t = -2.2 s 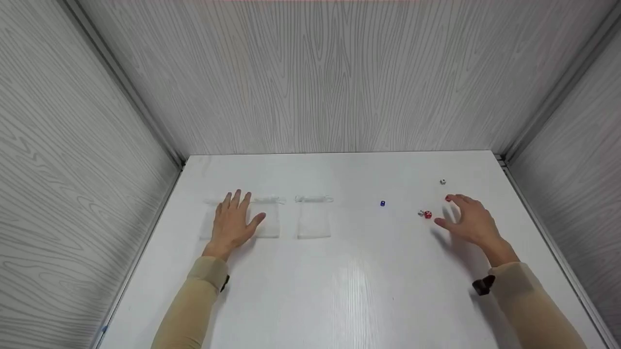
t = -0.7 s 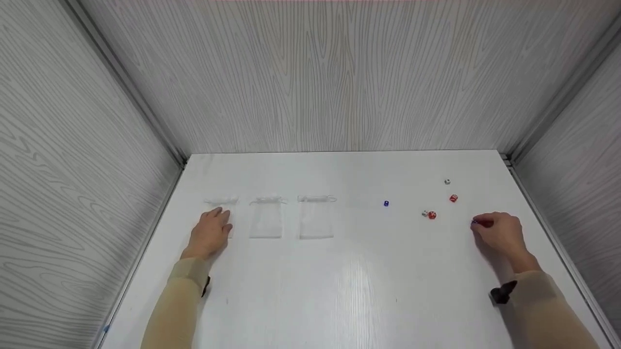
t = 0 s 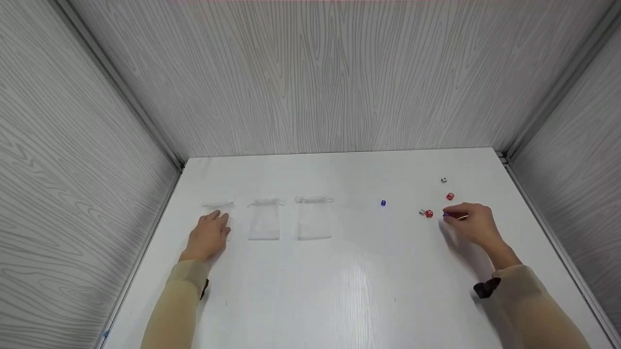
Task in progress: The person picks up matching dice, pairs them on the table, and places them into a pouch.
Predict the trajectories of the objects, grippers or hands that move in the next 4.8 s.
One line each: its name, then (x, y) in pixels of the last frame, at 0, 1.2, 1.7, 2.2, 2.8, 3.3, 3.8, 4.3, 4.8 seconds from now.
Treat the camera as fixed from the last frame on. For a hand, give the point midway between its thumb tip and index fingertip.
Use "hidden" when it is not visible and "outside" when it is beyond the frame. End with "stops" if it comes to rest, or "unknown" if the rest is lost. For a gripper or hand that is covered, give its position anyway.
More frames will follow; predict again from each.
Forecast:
small blue die: (445, 214) (366, 230) (355, 235) stops
right hand: (440, 210) (362, 227) (351, 231) (350, 233) (357, 221) (374, 204) (379, 197) stops

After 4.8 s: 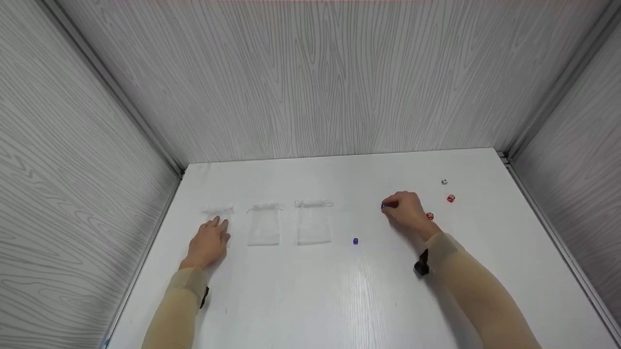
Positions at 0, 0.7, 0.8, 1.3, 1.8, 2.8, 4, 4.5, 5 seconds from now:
small blue die: (382, 206) (375, 218) (370, 224) (360, 238) stops
sheer white drawstring pouch: (218, 221) (218, 221) (218, 221) (218, 221) (218, 221) (220, 219) (255, 201) (287, 198) (314, 204)
left hand: (223, 222) (223, 221) (223, 222) (223, 222) (223, 222) (221, 219) (254, 198) (283, 195) (311, 202)
right hand: (379, 202) (370, 215) (366, 220) (356, 235) (354, 237) (359, 230) (343, 206) (333, 199) (325, 196)

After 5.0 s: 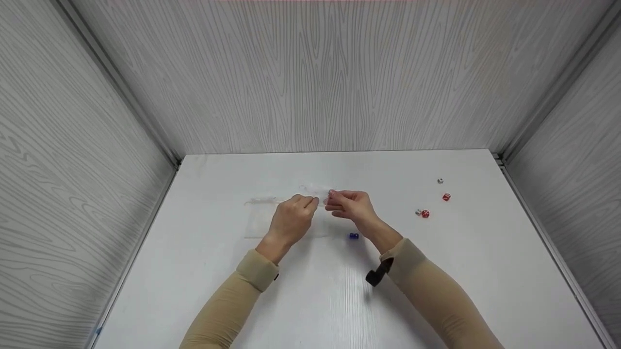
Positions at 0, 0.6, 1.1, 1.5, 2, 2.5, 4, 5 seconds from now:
sheer white drawstring pouch: (312, 198) (321, 196) (330, 192) (340, 200) (340, 201) (339, 201) (343, 208) (338, 205)
left hand: (310, 196) (319, 198) (326, 198) (318, 182) (323, 185) (324, 186) (332, 199) (333, 191)
right hand: (324, 191) (328, 189) (338, 180) (346, 181) (348, 185) (354, 184) (354, 186) (342, 188)

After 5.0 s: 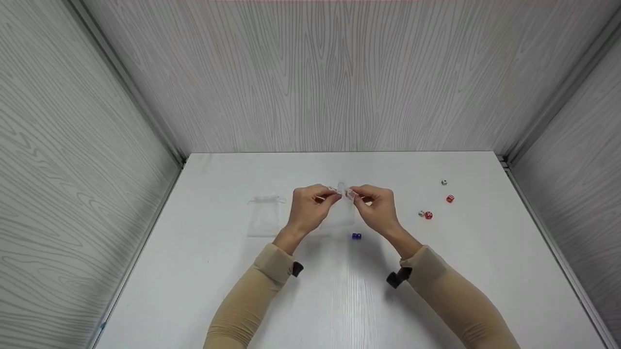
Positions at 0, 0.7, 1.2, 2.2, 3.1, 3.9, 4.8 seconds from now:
small blue die: (359, 236) (359, 236) (359, 236) (359, 236) (354, 205) (328, 210) (310, 230)
sheer white drawstring pouch: (341, 205) (341, 205) (333, 206) (311, 216) (312, 214) (317, 215) (316, 219)
left hand: (336, 190) (335, 193) (321, 198) (300, 205) stops
right hand: (345, 188) (344, 188) (350, 196) (353, 231) (348, 202) (326, 199) (352, 215)

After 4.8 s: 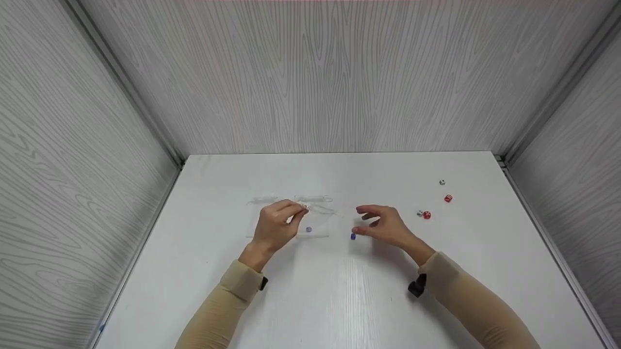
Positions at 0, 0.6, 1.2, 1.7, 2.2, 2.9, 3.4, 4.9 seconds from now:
small blue die: (353, 237) (353, 237) (353, 234) (352, 219) (350, 203) (327, 205) (315, 230) (340, 231)
small blue die: (309, 230) (307, 228) (308, 228) (309, 229) (310, 229) (313, 228) (319, 228) (342, 228)
sheer white drawstring pouch: (314, 219) (314, 218) (314, 218) (315, 218) (316, 219) (319, 217) (322, 217) (330, 219)
right hand: (351, 215) (347, 231) (347, 232) (348, 228) (344, 200) (322, 199) (331, 196) (339, 208)

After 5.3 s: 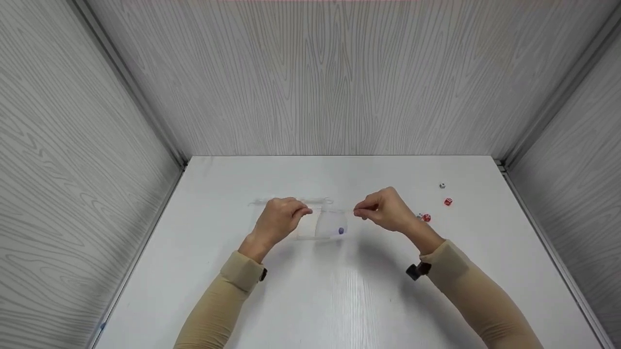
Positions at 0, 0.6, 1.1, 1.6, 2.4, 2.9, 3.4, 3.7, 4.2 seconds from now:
small blue die: (341, 232) (322, 224) (280, 227) (233, 243) (232, 235) (229, 243) (228, 233) stops
small blue die: (342, 230) (329, 223) (288, 227) (240, 243) (239, 235) (236, 244) (233, 232) stops
sheer white drawstring pouch: (332, 221) (321, 215) (278, 220) (230, 232) (230, 220) (232, 229) (227, 219) stops
left hand: (306, 208) (290, 200) (247, 198) (200, 202) (207, 218) (217, 226) (211, 219) stops
right hand: (349, 208) (351, 206) (311, 210) (261, 209) (241, 219) (239, 226) (235, 215) (235, 211) (256, 186)

